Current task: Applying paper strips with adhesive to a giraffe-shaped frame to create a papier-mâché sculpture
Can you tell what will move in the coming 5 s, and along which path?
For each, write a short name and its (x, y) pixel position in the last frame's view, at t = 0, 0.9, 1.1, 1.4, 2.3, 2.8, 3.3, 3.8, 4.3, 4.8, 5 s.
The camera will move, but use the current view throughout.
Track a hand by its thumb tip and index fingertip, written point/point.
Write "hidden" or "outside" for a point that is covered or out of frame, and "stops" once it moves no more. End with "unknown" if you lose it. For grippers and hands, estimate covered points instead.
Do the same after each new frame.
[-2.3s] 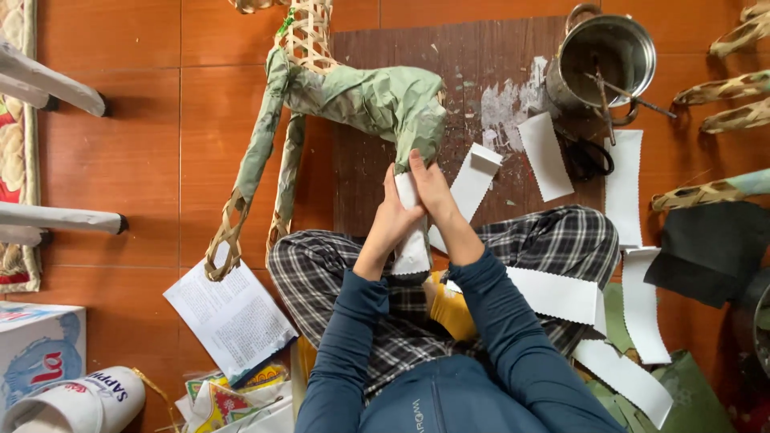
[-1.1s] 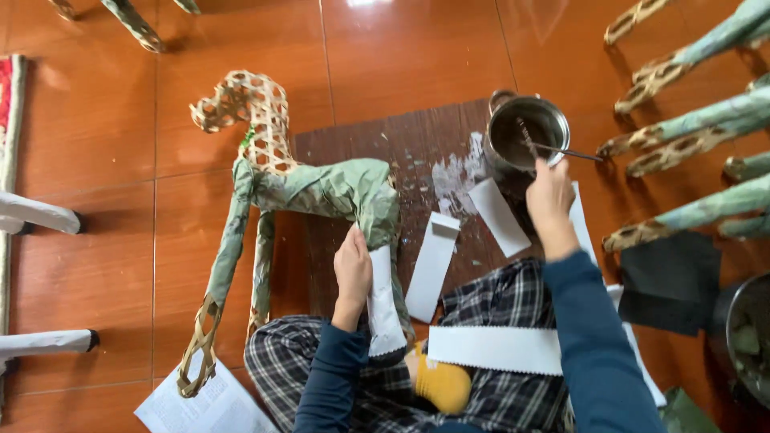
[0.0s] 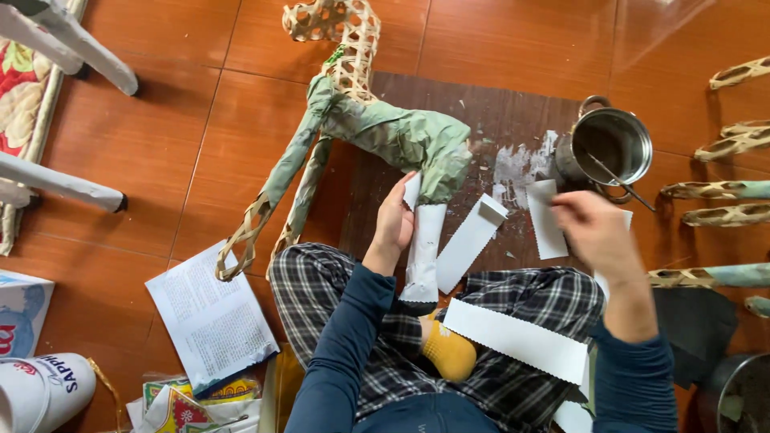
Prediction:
bamboo giraffe frame covered in green paper: (383, 130) (385, 127) (387, 125) (384, 121) (391, 122) (372, 128) (382, 125) (472, 102) (471, 99) (440, 109) (440, 109)
thin glue stick: (547, 204) (441, 168) (440, 160) (611, 125) (612, 182) stops
black paper sheet: (695, 327) (695, 327) (695, 327) (695, 327) (695, 327) (695, 327) (695, 327) (695, 327) (695, 327) (674, 333) (681, 325)
left hand: (403, 184)/(415, 170) (377, 178)/(416, 170) (380, 179)/(412, 171) (438, 191)/(421, 163) (425, 209)/(397, 171) (410, 271)/(404, 246) (218, 273)/(239, 255) (303, 221)/(300, 202) (366, 253)/(370, 243) (345, 258)/(355, 251) (348, 257)/(361, 259)
right hand: (558, 211)/(551, 203) (464, 165)/(471, 173) (471, 158)/(473, 166) (632, 149)/(646, 154) (461, 182)/(461, 162) (416, 181)/(414, 169) (418, 272)/(425, 237) (507, 247)/(523, 212) (615, 335)/(630, 338) (621, 334)/(623, 341) (650, 336)/(649, 339)

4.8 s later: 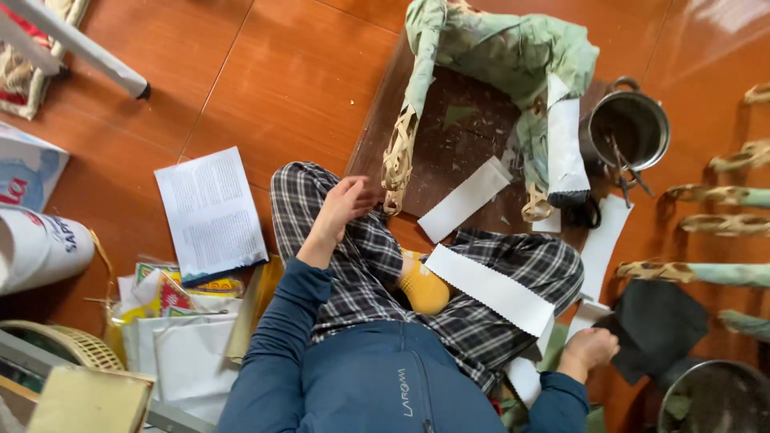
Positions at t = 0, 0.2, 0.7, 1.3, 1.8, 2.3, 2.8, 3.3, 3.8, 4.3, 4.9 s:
bamboo giraffe frame covered in green paper: (493, 46) (493, 46) (517, 58) (548, 61) (520, 69) (523, 69) (521, 65) (532, 42) (536, 55) (532, 56) (534, 44)
black paper sheet: (650, 331) (660, 323) (662, 337) (640, 354) (521, 385) (564, 378) (602, 363) stops
red-handled scissors: (489, 413) (489, 413) (489, 413) (489, 413) (496, 410) (502, 408) (508, 405) (507, 329) (456, 203) (462, 202) (462, 207)
left hand: (359, 180)/(369, 180) (363, 178)/(375, 185) (398, 149)/(412, 157) (414, 148)/(424, 156) (411, 162)/(420, 173) (407, 211)/(420, 214) (410, 220)/(421, 221) (425, 163)/(419, 146) (452, 160)/(437, 130) (454, 160)/(442, 136) (445, 160)/(441, 139)
right hand: (597, 327)/(597, 334) (624, 333)/(623, 335) (623, 353)/(630, 351) (599, 367)/(601, 359) (471, 413)/(488, 409) (503, 392)/(540, 386) (493, 403)/(518, 396) (484, 315)/(499, 291) (431, 194)/(446, 181) (448, 188)/(454, 182) (451, 193)/(450, 190)

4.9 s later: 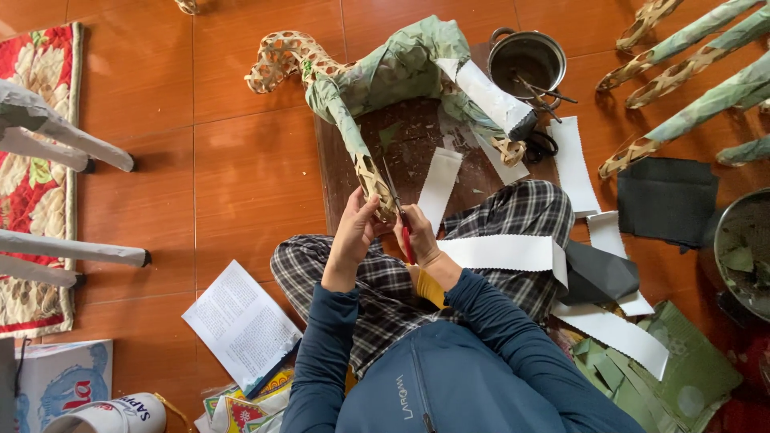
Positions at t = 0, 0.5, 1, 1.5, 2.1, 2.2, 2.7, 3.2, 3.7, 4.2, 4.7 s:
bamboo giraffe frame covered in green paper: (383, 77) (380, 73) (391, 91) (384, 110) (365, 96) (365, 96) (365, 96) (365, 96) (355, 98) (358, 99) (360, 105)
black paper sheet: (598, 274) (598, 274) (598, 274) (600, 285) (383, 225) (385, 232) (359, 240) (350, 232) (319, 198) (317, 196) (324, 198)
red-handled scissors: (402, 223) (468, 259) (556, 417) outside hidden hidden hidden hidden hidden hidden hidden
left hand: (375, 195)/(367, 181) (370, 195)/(368, 183) (345, 206)/(348, 193) (343, 219)/(352, 202) (409, 277)/(421, 272) (394, 270)/(396, 261) (371, 262)/(356, 246) (346, 244)/(364, 248) (367, 245)/(356, 243) (355, 227)/(346, 229) (358, 213)/(339, 216)
right hand: (397, 217)/(395, 215) (453, 259)/(457, 244) (559, 427)/(576, 408) (575, 315)/(588, 292) (458, 238)/(443, 231) (455, 239)/(438, 231) (416, 248)/(416, 228) (396, 258)/(385, 213) (354, 207)/(360, 213) (357, 210)/(364, 215) (358, 216)/(361, 213)

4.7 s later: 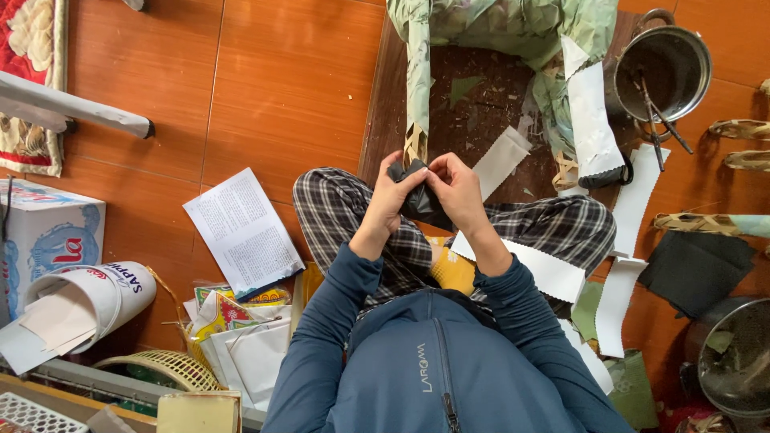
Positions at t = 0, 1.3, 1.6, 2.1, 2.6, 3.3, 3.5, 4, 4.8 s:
bamboo giraffe frame covered in green paper: (493, 24) (494, 29) (494, 31) (501, 32) (497, 35) (498, 15) (520, 3) outside outside
black paper sheet: (420, 196) (427, 191) (425, 192) (419, 187) (421, 185) (406, 181) (408, 183) (410, 191) (412, 193)
long white serrated paper strip: (538, 269) (538, 269) (538, 269) (538, 269) (538, 269) (542, 280) (530, 278) (653, 199) (664, 161)
left hand: (424, 168)/(396, 151) (443, 167)/(427, 155) (434, 162)/(419, 151) (438, 166)/(420, 147) (446, 165)/(432, 149) (434, 165)/(415, 147) (437, 166)/(427, 163) (437, 171)/(434, 165) (438, 173)/(433, 160)
right hand: (424, 173)/(428, 171) (435, 176)/(441, 178) (434, 191)/(445, 165) (432, 175)/(437, 158) (442, 161)/(438, 151) (491, 263)/(491, 239) (491, 248)/(497, 248) (663, 166)/(666, 163) (628, 104)/(623, 78)

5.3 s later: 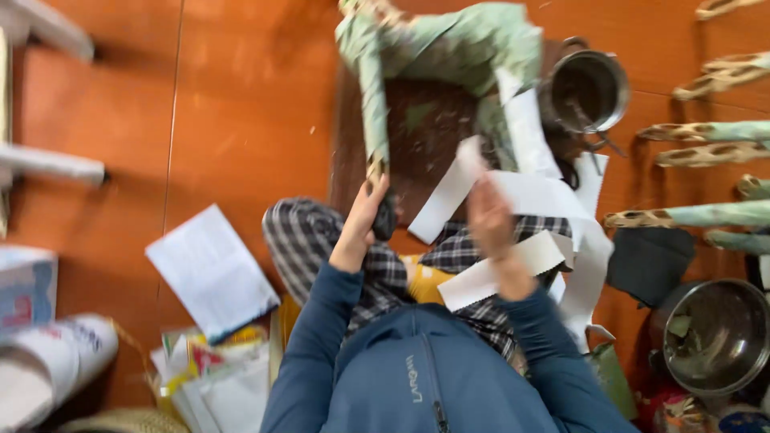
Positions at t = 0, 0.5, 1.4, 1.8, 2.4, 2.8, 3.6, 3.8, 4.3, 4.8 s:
bamboo giraffe frame covered in green paper: (436, 48) (424, 54) (443, 73) (449, 76) (450, 58) (447, 66) stops
black paper sheet: (384, 216) (383, 223) (382, 237) (386, 235) hidden hidden (390, 244) hidden hidden hidden
long white serrated paper strip: (547, 198) (460, 206) (487, 213) (495, 213) (497, 208) (494, 212) (337, 186) (341, 96) (413, 191) (415, 193)
left hand: (382, 179)/(378, 181) (331, 204)/(358, 209) (365, 211)/(364, 211) (394, 234)/(369, 200) (405, 208)/(377, 191) (383, 194)/(385, 186) (330, 170)/(290, 150) (396, 138)/(408, 117) (412, 207)/(388, 199) (398, 217)/(380, 194)
right hand: (479, 189)/(469, 162) (369, 227)/(355, 204) (403, 219)/(407, 217) (404, 216)/(407, 220) (415, 216)/(410, 245) (388, 203)/(409, 180) (376, 199)/(394, 181) (369, 215)/(393, 182) (404, 200)/(411, 211) (385, 200)/(384, 199)

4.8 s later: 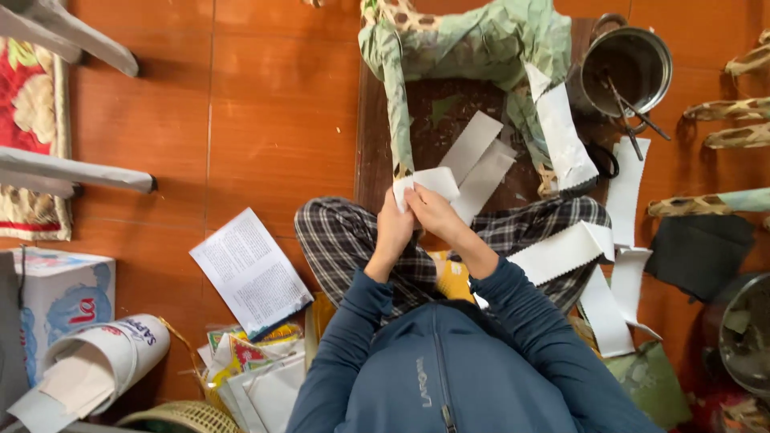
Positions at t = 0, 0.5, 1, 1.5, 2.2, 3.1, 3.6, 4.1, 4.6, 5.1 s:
black paper sheet: hidden hidden (411, 243) (409, 242) (407, 240) (401, 252) (397, 249) (403, 252) (392, 254) (402, 258)
long white serrated paper strip: (433, 184) (418, 181) (373, 182) (345, 100) (445, 158) (365, 108) (428, 154) (378, 172) (360, 101) (410, 139)
left hand: (420, 208)/(402, 185) (421, 209)/(375, 174) (368, 188)/(370, 205) (404, 146)/(412, 139) (421, 188)/(396, 173) (397, 123)/(383, 102) (410, 172)/(386, 155) (421, 177)/(377, 141) (379, 111)/(350, 71) (405, 149)/(384, 137)
right hand: (405, 192)/(405, 190) (390, 193)/(400, 186) (392, 190)/(407, 164) (394, 199)/(404, 171) (429, 180)/(424, 202) (384, 194)/(402, 150) (412, 167)/(415, 183) (374, 147)/(378, 147) (372, 153)/(389, 119) (414, 141)/(419, 155)

